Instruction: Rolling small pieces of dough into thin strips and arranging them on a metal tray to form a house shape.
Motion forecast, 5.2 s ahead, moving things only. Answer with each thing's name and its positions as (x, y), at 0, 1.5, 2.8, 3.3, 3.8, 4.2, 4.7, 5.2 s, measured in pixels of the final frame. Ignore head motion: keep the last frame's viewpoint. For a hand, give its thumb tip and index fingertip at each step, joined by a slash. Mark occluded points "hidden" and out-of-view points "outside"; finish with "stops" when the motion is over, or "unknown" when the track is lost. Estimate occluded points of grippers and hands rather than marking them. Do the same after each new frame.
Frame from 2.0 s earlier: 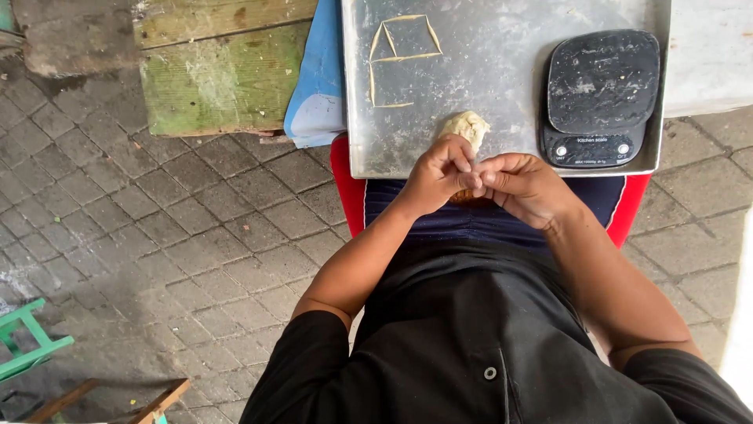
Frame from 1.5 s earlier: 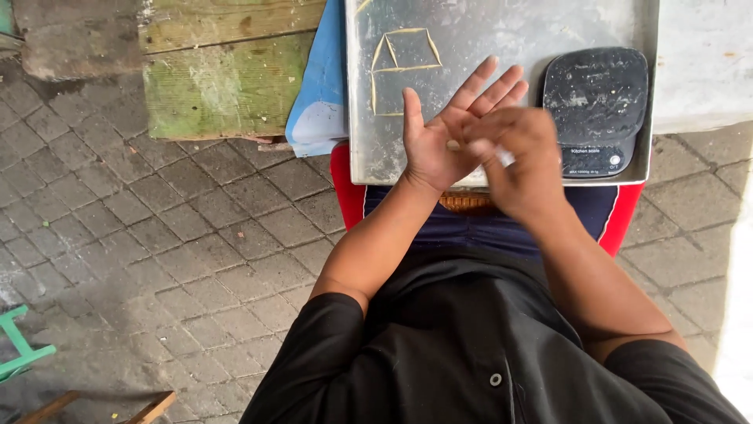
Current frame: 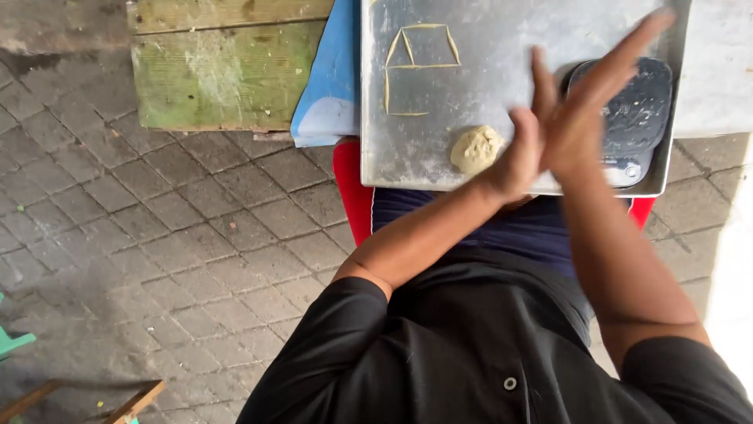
thin dough strip: hidden (470, 111) (465, 71) (466, 74) (466, 67) stops
left hand: (508, 97)/(581, 47) (419, 65)/(488, 60) (439, 113)/(464, 95) (431, 104)/(447, 84) (411, 70)/(418, 58) (434, 65)/(451, 54) (446, 69)/(459, 59) (441, 77)/(456, 59)
right hand: (537, 41)/(651, 11) (471, 108)/(478, 99) (473, 48)/(469, 41) (477, 58)/(476, 59) (469, 85)/(475, 74) (470, 88)/(472, 77) (458, 78)/(471, 64) (455, 83)/(465, 66)

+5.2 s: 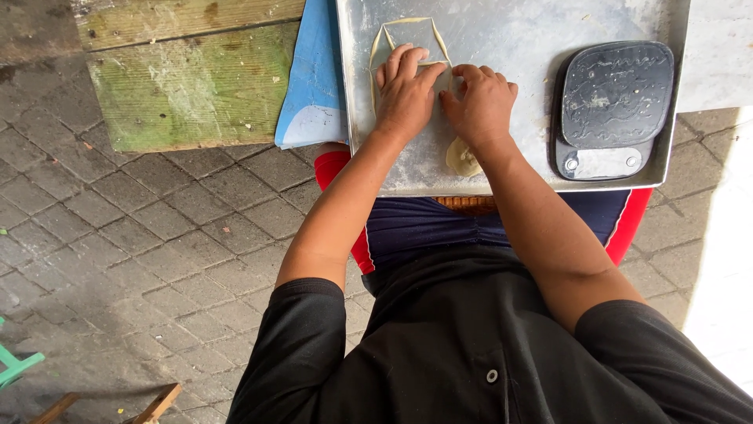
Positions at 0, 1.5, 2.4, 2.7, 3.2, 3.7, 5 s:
left hand: (428, 88)/(443, 70) (407, 84)/(433, 68) (418, 108)/(442, 95) (419, 94)/(445, 80) (388, 114)/(407, 99) (398, 134)/(417, 113) (500, 158)/(498, 129)
right hand: (443, 94)/(452, 76) (459, 128)/(455, 114) (459, 127)/(454, 114) (457, 122)/(455, 105) (477, 125)/(474, 111) (484, 140)/(490, 126) (640, 108)/(634, 104)

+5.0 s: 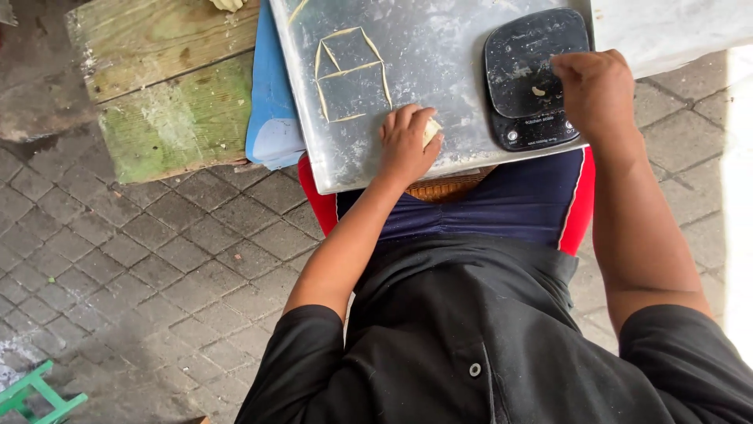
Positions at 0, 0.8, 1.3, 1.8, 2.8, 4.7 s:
left hand: (439, 137)/(432, 111) (425, 143)/(421, 119) (427, 142)/(420, 119) (427, 141)/(419, 118) (427, 142)/(419, 119) (416, 103)/(431, 57)
right hand: (556, 67)/(551, 65) (444, 122)/(440, 119) (434, 128)/(437, 124) (541, 86)/(529, 82) (441, 105)/(435, 103) (471, 121)/(500, 40)

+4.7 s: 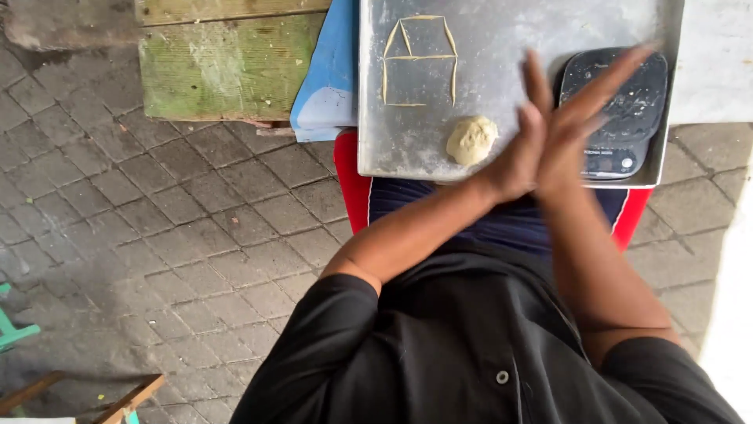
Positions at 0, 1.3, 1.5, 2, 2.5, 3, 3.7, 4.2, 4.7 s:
thin dough strip: hidden (458, 129) (459, 112) (432, 110) (421, 106) (426, 107) (427, 110) (403, 138) hidden
left hand: (519, 102)/(534, 62) (405, 101)/(467, 79) (375, 110)/(388, 103) (413, 113)/(417, 94) (401, 113)/(412, 91) (420, 116)/(419, 103) (417, 112)/(419, 95) (364, 107)/(422, 77) (368, 124)/(424, 72)
right hand: (579, 131)/(625, 59) (467, 136)/(468, 129) (464, 116)/(465, 111) (444, 114)/(446, 102) (431, 105)/(435, 102) (431, 107)/(437, 106) (429, 118)/(435, 106) (414, 135)/(410, 123) (456, 94)/(457, 34)

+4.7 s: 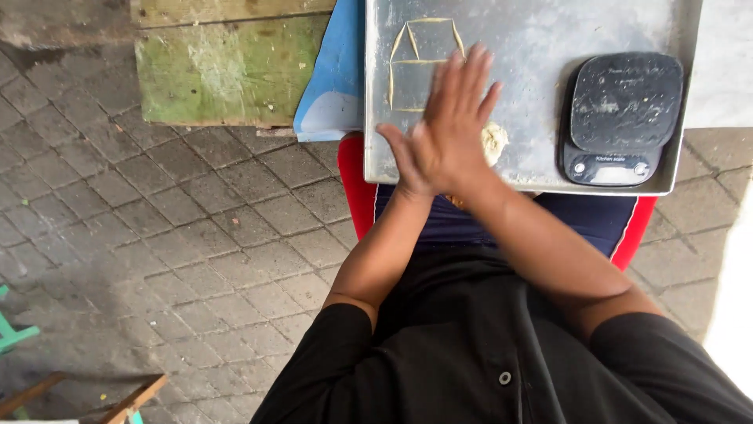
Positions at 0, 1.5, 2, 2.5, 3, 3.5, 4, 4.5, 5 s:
left hand: (376, 120)/(436, 63) (427, 103)/(427, 88) (428, 100)/(427, 93) (428, 102)/(428, 94) (430, 100)/(427, 96) (415, 105)/(427, 87) (429, 100)/(428, 92) stops
right hand: (477, 93)/(475, 22) (440, 98)/(444, 96) (454, 105)/(460, 91) (454, 101)/(457, 96) (479, 82)/(472, 80) (450, 106)/(452, 94) (447, 101)/(449, 94) (463, 95)/(461, 85) (460, 94)/(459, 92)

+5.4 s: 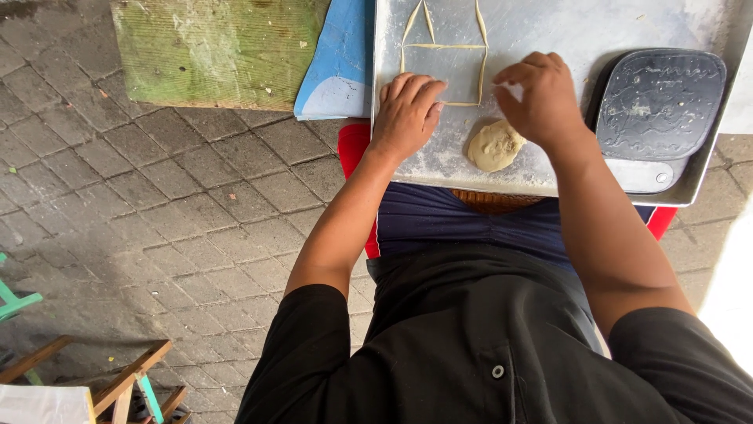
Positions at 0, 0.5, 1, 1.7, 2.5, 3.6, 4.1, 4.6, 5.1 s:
small dough piece: hidden hidden hidden (553, 137) (528, 186) (649, 124) hidden hidden hidden
left hand: (438, 106)/(443, 89) (518, 166)/(522, 124) (516, 153)/(516, 127) (520, 154)/(520, 131) (526, 190)/(531, 185) (501, 176)/(505, 143) (456, 148)/(524, 121) (586, 178)/(618, 110) (566, 146)/(629, 103)
right hand: (493, 89)/(491, 85) (518, 146)/(523, 130) (524, 144)/(523, 136) (550, 140)/(555, 131) (525, 185)/(530, 179) (645, 129)/(648, 131) (476, 224)/(481, 211) (666, 214)/outside (605, 134)/(724, 114)

